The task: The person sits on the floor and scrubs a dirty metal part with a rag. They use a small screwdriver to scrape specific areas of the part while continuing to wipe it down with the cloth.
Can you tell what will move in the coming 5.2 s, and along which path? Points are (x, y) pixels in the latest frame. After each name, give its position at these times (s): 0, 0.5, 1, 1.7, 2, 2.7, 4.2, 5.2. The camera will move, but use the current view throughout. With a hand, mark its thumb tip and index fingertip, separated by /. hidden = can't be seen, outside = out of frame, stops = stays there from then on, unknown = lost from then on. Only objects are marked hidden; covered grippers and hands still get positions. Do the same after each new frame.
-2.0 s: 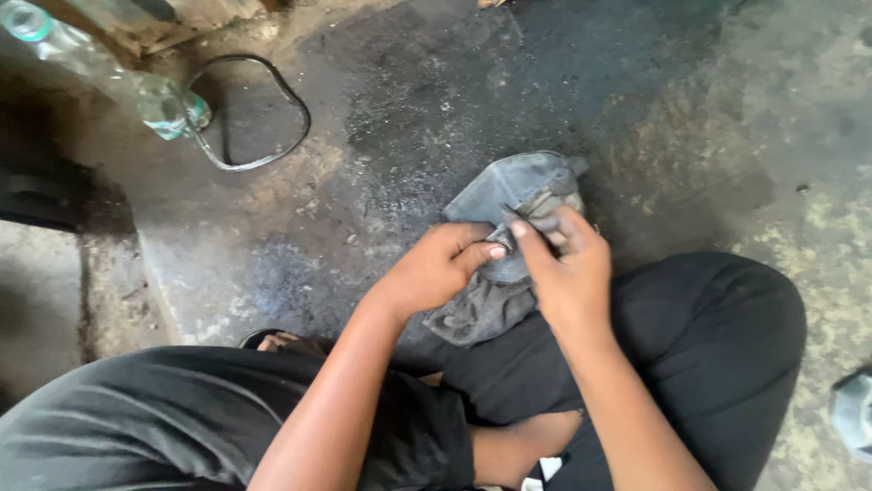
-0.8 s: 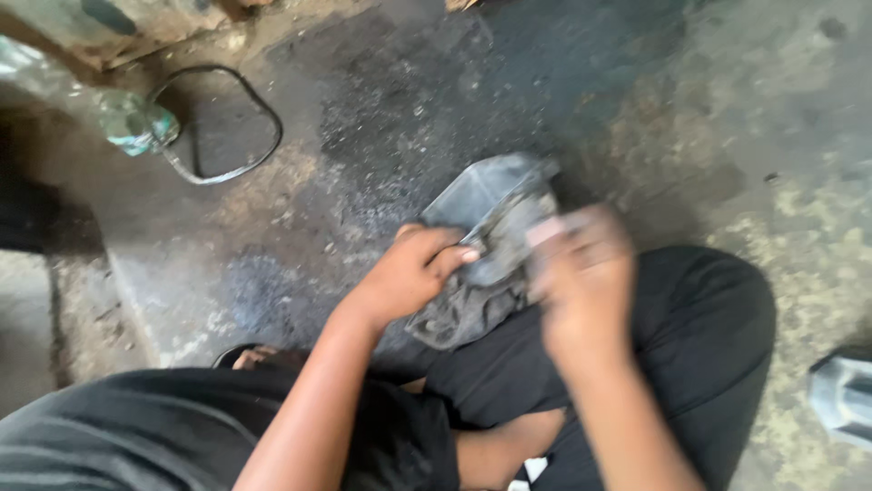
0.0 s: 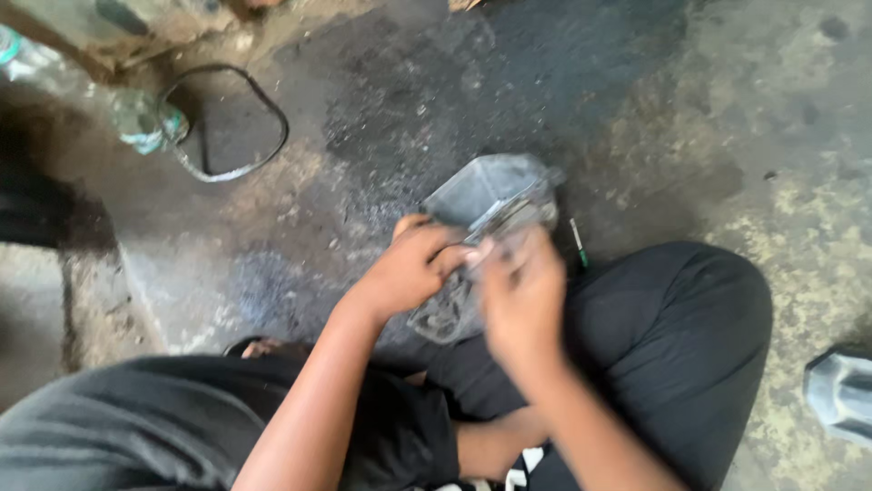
gray metal engine cover: (490, 205) (487, 205) (490, 209) (493, 195) (492, 190) (494, 192) (496, 186) (489, 190)
small dark scrubbing cloth: (501, 245) (570, 214) (564, 219) (503, 219) (501, 210) (506, 237) (510, 220) (515, 230)
left hand: (474, 254)/(468, 255) (468, 251)/(467, 242) (466, 253)/(465, 243) (467, 241)/(454, 246) (470, 235)/(456, 239) (472, 233)/(471, 218) (469, 231)/(461, 227) (471, 245)/(464, 229)
right hand: (475, 260)/(487, 259) (566, 227)/(570, 237) (548, 224)/(548, 212) (502, 231)/(506, 225) (497, 224)/(504, 222) (492, 235)/(498, 227) (503, 221)/(515, 226) (504, 231)/(512, 229)

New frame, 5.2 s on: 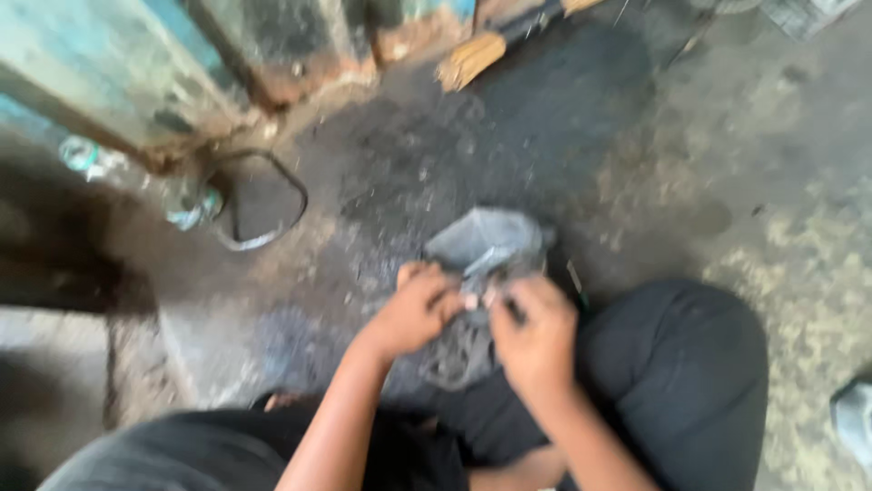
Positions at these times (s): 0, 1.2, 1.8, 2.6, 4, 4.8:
gray metal engine cover: (484, 252) (481, 250) (479, 252) (478, 258) (482, 251) (445, 300)
small dark scrubbing cloth: (501, 289) (487, 273) (494, 282) (511, 242) (492, 303) (516, 265)
left hand: (470, 304)/(463, 289) (464, 292)/(463, 284) (463, 290)/(457, 280) (479, 303)/(473, 293) (462, 276)/(455, 275) (422, 229)/(401, 289)
right hand: (492, 290)/(499, 288) (481, 278)/(492, 278) (486, 288)/(492, 286) (503, 249)/(503, 244) (481, 311)/(489, 302) (521, 274)/(523, 254)

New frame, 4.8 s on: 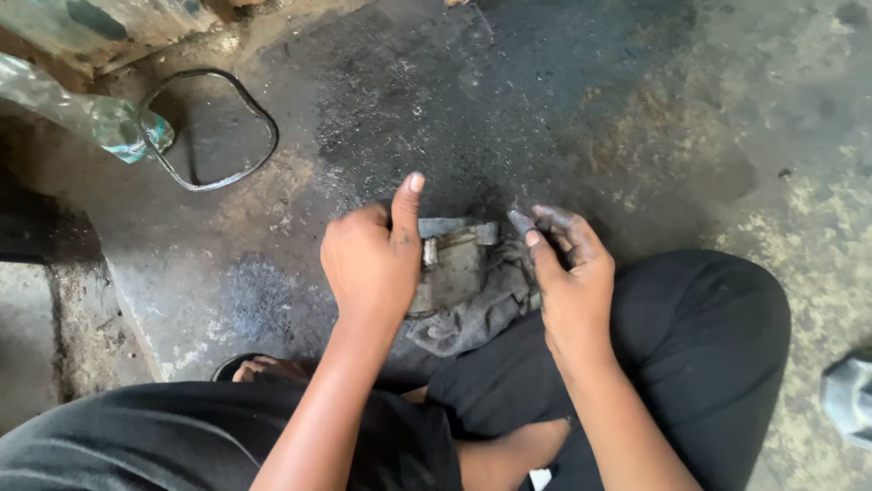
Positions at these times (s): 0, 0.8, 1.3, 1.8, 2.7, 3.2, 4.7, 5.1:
gray metal engine cover: (443, 266) (435, 274) (442, 287) (429, 289) (425, 286) (419, 273) (406, 280) (428, 272)
small dark scrubbing cloth: (525, 225) (475, 234) (484, 230) (486, 230) (471, 238) (525, 203) (481, 228) (490, 219)
left hand: (418, 181)/(390, 251) (414, 194)/(389, 255) (484, 233)/(421, 267) (463, 216)/(411, 254) (451, 226)/(404, 266) (436, 209)/(392, 245) (421, 215)/(365, 251) (410, 202)/(366, 249)
right hand: (530, 236)/(534, 211) (482, 250)/(496, 231) (484, 231)/(493, 232) (491, 224)/(504, 251) (467, 228)/(473, 216) (538, 186)/(518, 203) (482, 236)/(469, 226) (500, 219)/(479, 216)

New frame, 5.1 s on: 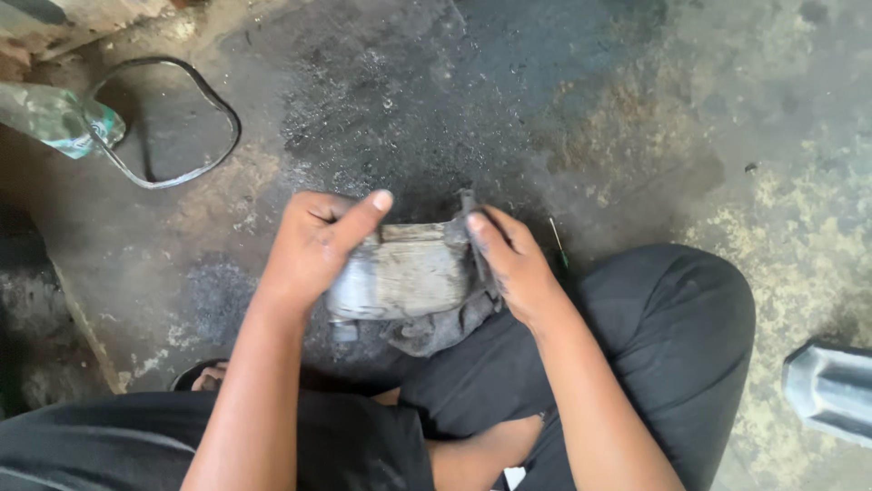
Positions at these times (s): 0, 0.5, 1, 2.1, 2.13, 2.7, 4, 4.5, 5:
gray metal engine cover: (402, 273) (406, 264) (426, 286) (403, 282) (403, 283) (446, 306) (426, 301) (407, 286) (399, 280)
small dark scrubbing cloth: (466, 218) (462, 217) (547, 195) (458, 235) (460, 235) (536, 195) (479, 246) (486, 228) (458, 240)
left hand: (383, 201)/(337, 250) (383, 178)/(355, 230) (418, 216)/(373, 256) (396, 211)/(357, 248) (398, 212)/(361, 248) (465, 257)/(419, 279) (433, 237)/(403, 265) (400, 209)/(370, 248) (395, 201)/(358, 244)
right hand: (476, 218)/(455, 215) (463, 205)/(453, 224) (557, 168)/(527, 182) (469, 233)/(453, 233) (469, 230)/(455, 235) (551, 166)/(517, 198) (471, 245)/(472, 249) (488, 227)/(485, 229) (461, 239)/(452, 236)

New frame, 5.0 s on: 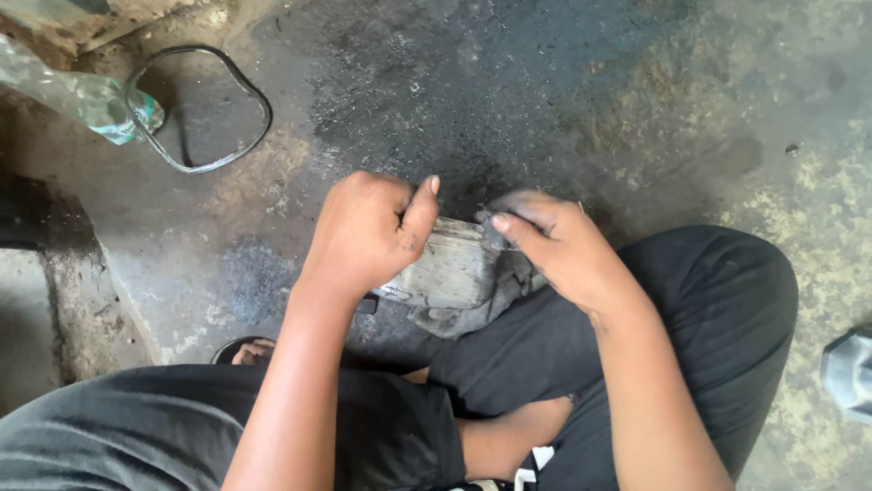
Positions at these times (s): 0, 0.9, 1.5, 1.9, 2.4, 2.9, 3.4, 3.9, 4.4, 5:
gray metal engine cover: (436, 266) (466, 246) (453, 245) (445, 240) (451, 237) (424, 245) stops
small dark scrubbing cloth: (493, 226) (605, 168) (535, 180) (573, 167) (541, 154) (592, 188) (547, 223) hidden hidden hidden
small green-handled screwdriver: hidden hidden hidden hidden hidden hidden hidden hidden (554, 268) (457, 326)
left hand: (433, 186)/(395, 230) (449, 167)/(424, 225) (426, 158)/(398, 216) (415, 155)/(393, 212) (422, 156)/(402, 208) (392, 166)/(364, 216) (379, 164)/(354, 210) (375, 168)/(353, 213) (379, 162)/(357, 208) (378, 160)/(355, 210)
right hand: (498, 225)/(487, 223) (619, 138)/(587, 148) (520, 171)/(537, 190) (557, 155)/(568, 173) (537, 155)/(553, 163) (567, 188)/(574, 193) (541, 224)/(555, 205) (561, 226)/(568, 215) (569, 207)/(558, 211) (464, 314)/(489, 303)

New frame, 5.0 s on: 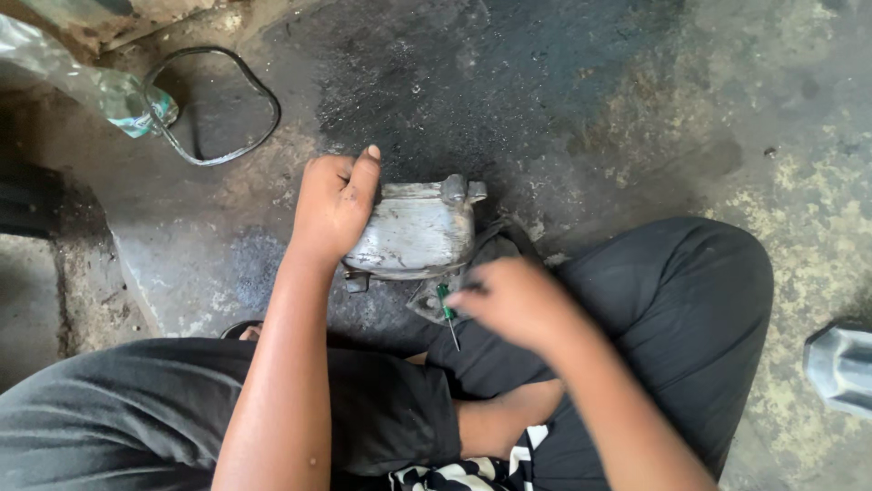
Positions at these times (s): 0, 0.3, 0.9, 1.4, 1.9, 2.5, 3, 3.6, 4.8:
small green-handled screwdriver: (448, 314) (444, 306) (519, 225) (508, 231) (503, 229) (512, 238) (516, 221) (518, 212) (523, 218)
left hand: (374, 151)/(353, 198) (373, 153)/(351, 197) (371, 155)/(351, 202) (375, 155)/(356, 200) (379, 155)/(361, 202) (390, 160)/(362, 202) (395, 163)/(366, 201) stops
right hand: (454, 301)/(479, 293) (447, 318)/(457, 296) (521, 241)/(518, 217) (502, 237)/(506, 223) (496, 236)/(502, 221) (507, 243)/(516, 231) (502, 215)/(519, 206) (504, 210)/(519, 206) (515, 214)/(520, 209)

